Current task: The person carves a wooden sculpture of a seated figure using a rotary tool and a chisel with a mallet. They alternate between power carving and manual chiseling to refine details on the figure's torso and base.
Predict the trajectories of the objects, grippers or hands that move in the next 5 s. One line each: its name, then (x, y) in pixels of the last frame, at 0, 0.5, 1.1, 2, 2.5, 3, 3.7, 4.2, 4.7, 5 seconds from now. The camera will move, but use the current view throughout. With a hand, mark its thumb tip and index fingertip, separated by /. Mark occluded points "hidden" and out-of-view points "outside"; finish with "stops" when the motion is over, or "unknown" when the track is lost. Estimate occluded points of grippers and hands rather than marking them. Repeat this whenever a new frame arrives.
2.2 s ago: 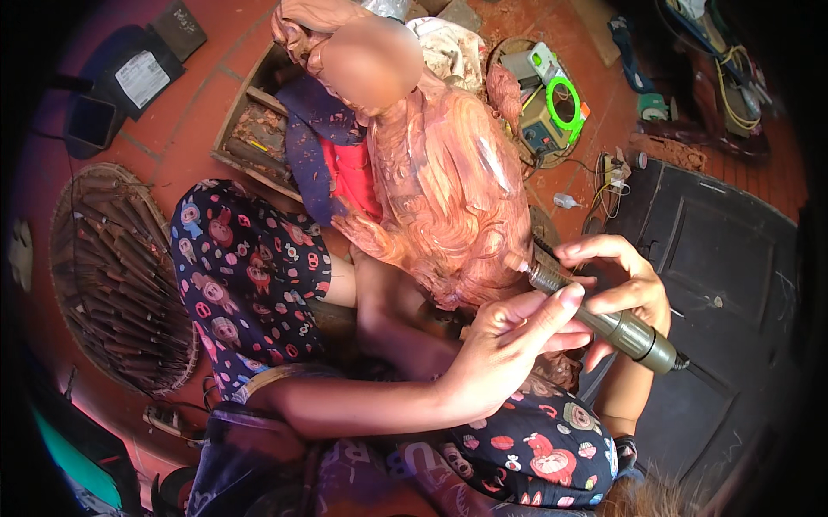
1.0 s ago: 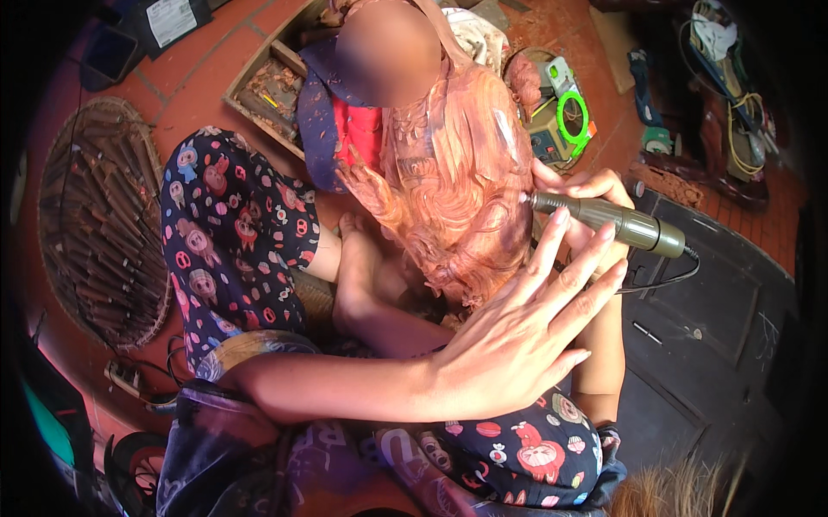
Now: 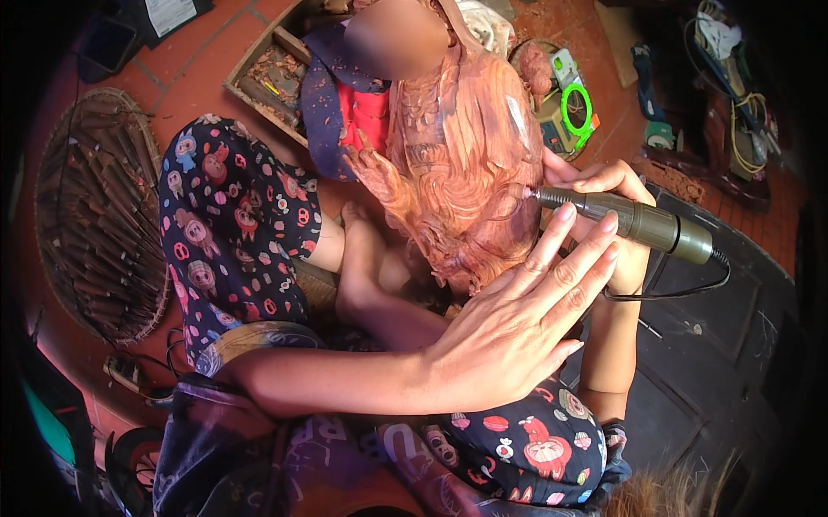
olive green rotary carving tool: (626, 220) (624, 206) (617, 206) (625, 186) (605, 234) (605, 239) (606, 223) (599, 213) (598, 179) (595, 174)
left hand: (568, 347)/(608, 249) (575, 335)/(611, 238) (573, 323)/(604, 221) (577, 323)/(600, 214) (556, 351)/(590, 259) (549, 340)/(583, 248) (549, 323)/(588, 234) (552, 333)/(587, 243) (572, 294)/(596, 197) (573, 290)/(592, 194)
right hand: (571, 208)/(583, 189) (593, 207)/(582, 184) (592, 205)/(587, 182) (580, 191)/(575, 161) (580, 245)/(574, 210) (564, 238)/(565, 203) (575, 215)/(565, 184) (568, 221)/(551, 192) (578, 181)/(555, 162) (574, 176)/(549, 160)

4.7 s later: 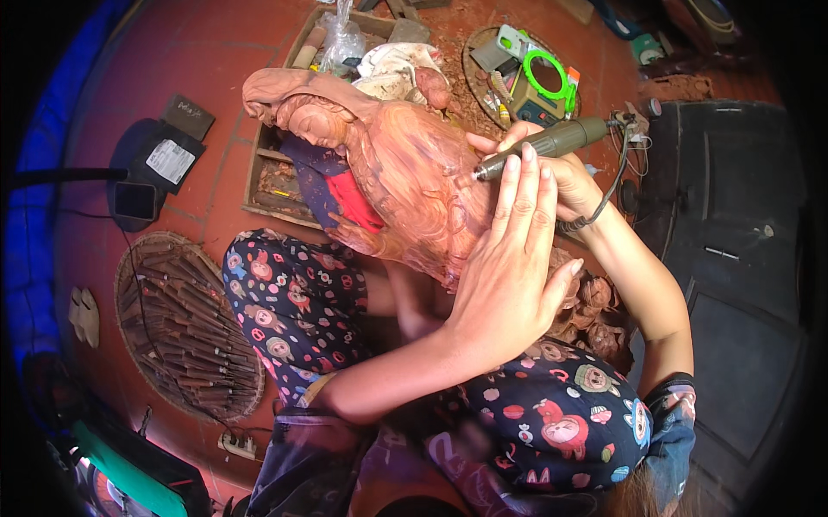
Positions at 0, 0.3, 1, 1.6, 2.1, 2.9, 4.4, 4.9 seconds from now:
olive green rotary carving tool: (543, 146) (542, 143) (548, 143) (564, 191) (572, 238) (559, 285) (520, 342) (484, 318)
left hand: (573, 265)/(542, 166) (573, 261)/(541, 165) (571, 267)/(547, 174) (573, 320)/(552, 226) (557, 349)/(545, 261) (539, 370)/(520, 275) (473, 328)/(509, 321) (417, 309)/(449, 285)
right hand: (528, 158)/(506, 152) (525, 155)/(503, 153) (535, 154)/(511, 147) (538, 206)/(531, 186) (534, 248)/(535, 219) (503, 251)/(515, 242) (484, 336)/(474, 309) (582, 123)/(560, 74)

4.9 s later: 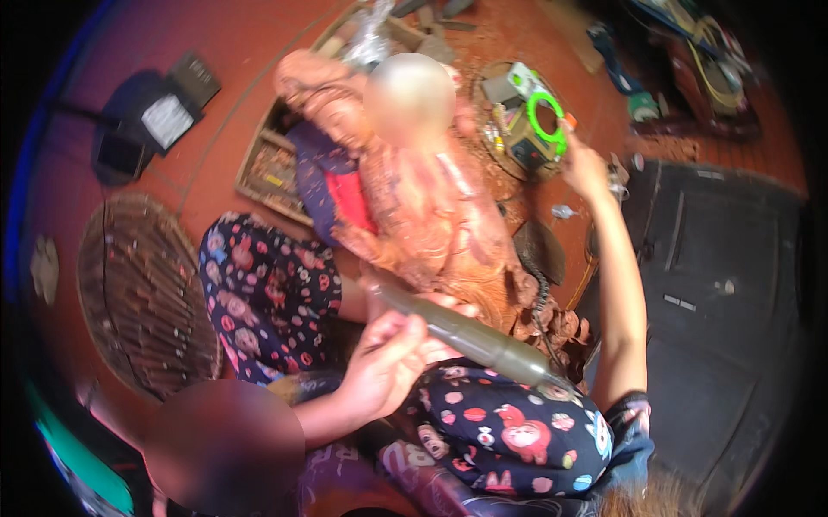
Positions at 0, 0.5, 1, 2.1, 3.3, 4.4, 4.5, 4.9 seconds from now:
olive green rotary carving tool: (468, 336) (410, 311) (497, 306) (571, 264) (567, 287) (571, 289) (565, 293) (550, 287)
left hand: (405, 321)/(438, 302) (338, 303)/(376, 266) (470, 298)/(492, 279) (552, 263)/(582, 239) (545, 283)/(561, 263) (571, 292)/(581, 279) (560, 293)/(572, 279) (543, 289)/(554, 272)
right hand: (569, 165)/(560, 117) (540, 193)/(531, 154) (552, 184)/(538, 145) (580, 326)/(560, 229) (550, 180)/(548, 144) (560, 149)/(562, 147) (564, 173)/(555, 165) (535, 184)/(523, 161)

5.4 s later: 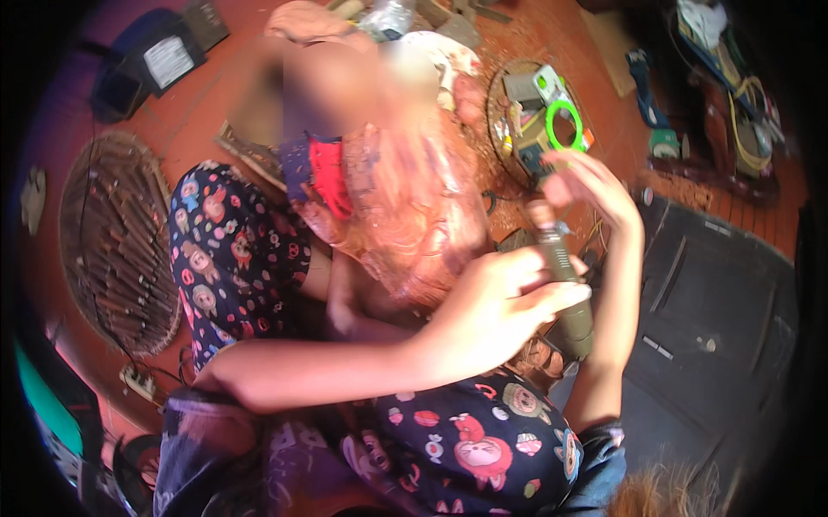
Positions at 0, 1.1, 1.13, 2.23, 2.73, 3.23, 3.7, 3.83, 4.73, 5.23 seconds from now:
olive green rotary carving tool: (565, 284) (504, 152) (515, 165) hidden hidden hidden hidden hidden hidden hidden
long wooden mallet stick: hidden hidden hidden hidden hidden (698, 317) (525, 412) (519, 407) (517, 373) (471, 415)
left hand: (568, 296)/(576, 278) (393, 487)/(480, 385) (373, 456)/(446, 363) (330, 336)/(350, 271) (287, 336)/(297, 291) (201, 307)/(211, 304) (218, 306)/(222, 300) (221, 301)/(224, 297) (213, 309)/(216, 303) (153, 323)/(153, 323)
right hand: (567, 164)/(546, 161) (499, 173)/(516, 160) (496, 175)/(513, 160) (489, 183)/(483, 161) (377, 220)/(343, 226) (321, 238)/(295, 243) (312, 245)/(286, 256) (310, 246)/(282, 257) (311, 253)/(301, 252) (332, 293)/(319, 280)

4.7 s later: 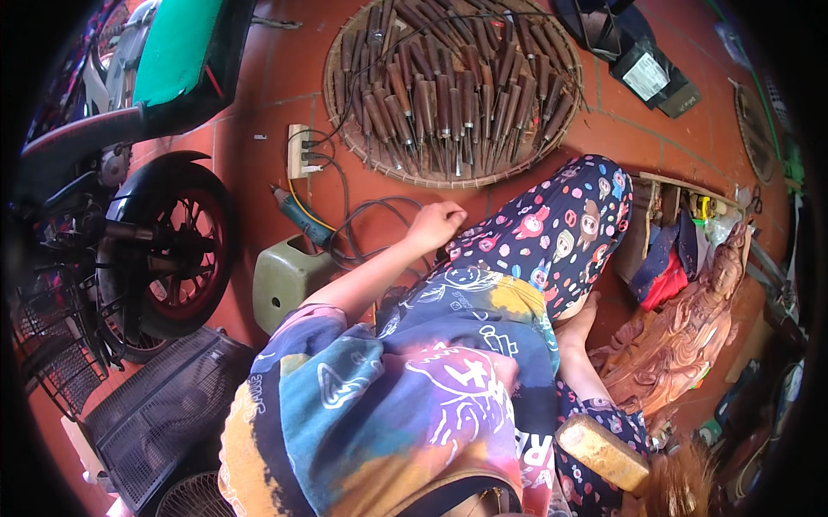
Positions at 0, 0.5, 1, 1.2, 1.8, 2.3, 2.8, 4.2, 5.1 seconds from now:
long wooden mallet stick: (618, 463) (611, 464) (616, 485) (614, 483) outside (653, 510) outside (674, 512) outside
flat steel carving chisel: hidden hidden hidden (404, 55) (664, 422) (684, 420) (690, 401) (696, 396) (692, 403)
left hand: (462, 215)/(461, 213) (387, 149)/(383, 147) (360, 103)/(338, 104) (412, 66)/(401, 65) (639, 492)/(645, 458) (684, 482)/(679, 459) (695, 471)/(687, 446) (708, 466)/(698, 444) (703, 472)/(695, 447)
right hand: (589, 288)/(575, 275) (613, 334)/(605, 317) (617, 490)/(630, 481) (612, 486)/(626, 474) (651, 500)/(654, 515) (669, 478)/(664, 482) (673, 474)/(670, 478) (677, 478)/(680, 481) (672, 479)/(679, 481)

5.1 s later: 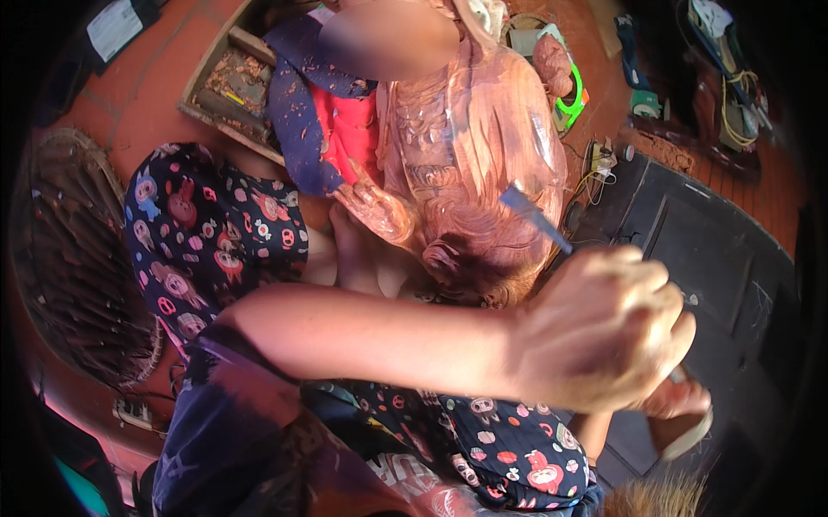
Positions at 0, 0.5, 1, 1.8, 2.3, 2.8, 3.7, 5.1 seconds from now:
long wooden mallet stick: (670, 407) (538, 411) (485, 399) (500, 423) (497, 400) (510, 400) (508, 391) (512, 401)
flat steel carving chisel: (576, 256) (481, 289) (477, 251) (486, 235) (491, 230) (494, 226) (491, 218) (486, 227)
left hand: (676, 393)/(638, 338) (467, 423)/(458, 381) (423, 370)/(416, 344) (415, 346)/(415, 326) (425, 344)/(427, 323) (440, 338)/(435, 322) (458, 333)/(449, 317) (434, 341)/(431, 320)
right hand: (647, 327)/(662, 320) (496, 391)/(499, 378) (491, 404)/(490, 388) (551, 420)/(552, 406) (543, 391)/(545, 386) (550, 396)/(544, 392) (541, 392)/(561, 365) (540, 372)/(549, 364)

